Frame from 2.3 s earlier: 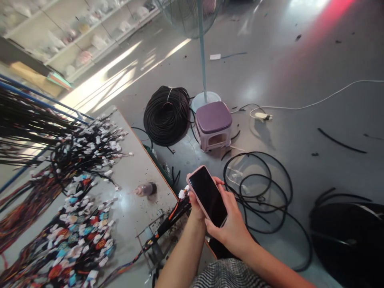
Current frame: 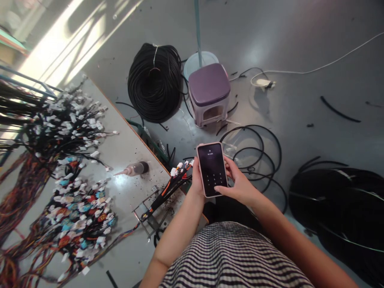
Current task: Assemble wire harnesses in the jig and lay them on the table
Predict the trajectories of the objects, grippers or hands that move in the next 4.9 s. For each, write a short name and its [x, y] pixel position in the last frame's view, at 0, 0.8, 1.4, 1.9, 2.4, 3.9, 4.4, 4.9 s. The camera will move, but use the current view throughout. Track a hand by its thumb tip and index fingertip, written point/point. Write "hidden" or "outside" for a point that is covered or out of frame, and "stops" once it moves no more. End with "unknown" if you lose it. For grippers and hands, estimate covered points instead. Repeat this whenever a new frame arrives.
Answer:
smartphone in pink case: [212, 170] [213, 169] [217, 169] [217, 169] [215, 168] [207, 89] stops
right hand: [216, 186]/[219, 156] [220, 176]/[219, 157] [223, 171]/[221, 158] [227, 167]/[221, 158] [228, 166]/[221, 157] [213, 92]/[210, 94] [220, 89]/[215, 95] [229, 187]/[231, 181]

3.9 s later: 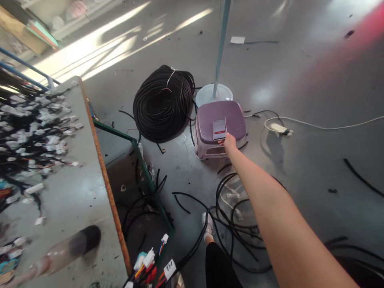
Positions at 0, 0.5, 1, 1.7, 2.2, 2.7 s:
multicolored wire harness with connectors: [144, 270] [144, 270] [144, 270] [145, 245] [145, 262] [152, 259]
right hand: [226, 134]/[222, 136] [235, 133]/[227, 137] outside/[233, 286] outside unknown

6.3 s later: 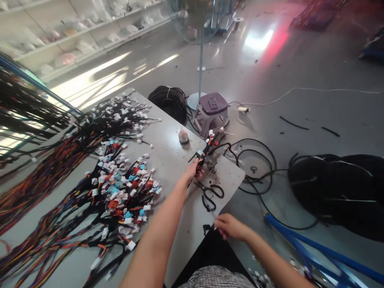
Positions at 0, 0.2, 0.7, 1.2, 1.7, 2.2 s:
black scissors: [209, 194] [209, 194] [209, 194] [209, 194] [209, 194] [217, 202]
thin L-shaped metal pin: [212, 212] [196, 205] [198, 198] stops
right hand: [213, 220]/[217, 226] [201, 215]/[204, 220] [207, 138]/[209, 140] [203, 132]/[211, 140] [202, 150]/[205, 152] [218, 207]/[221, 203]

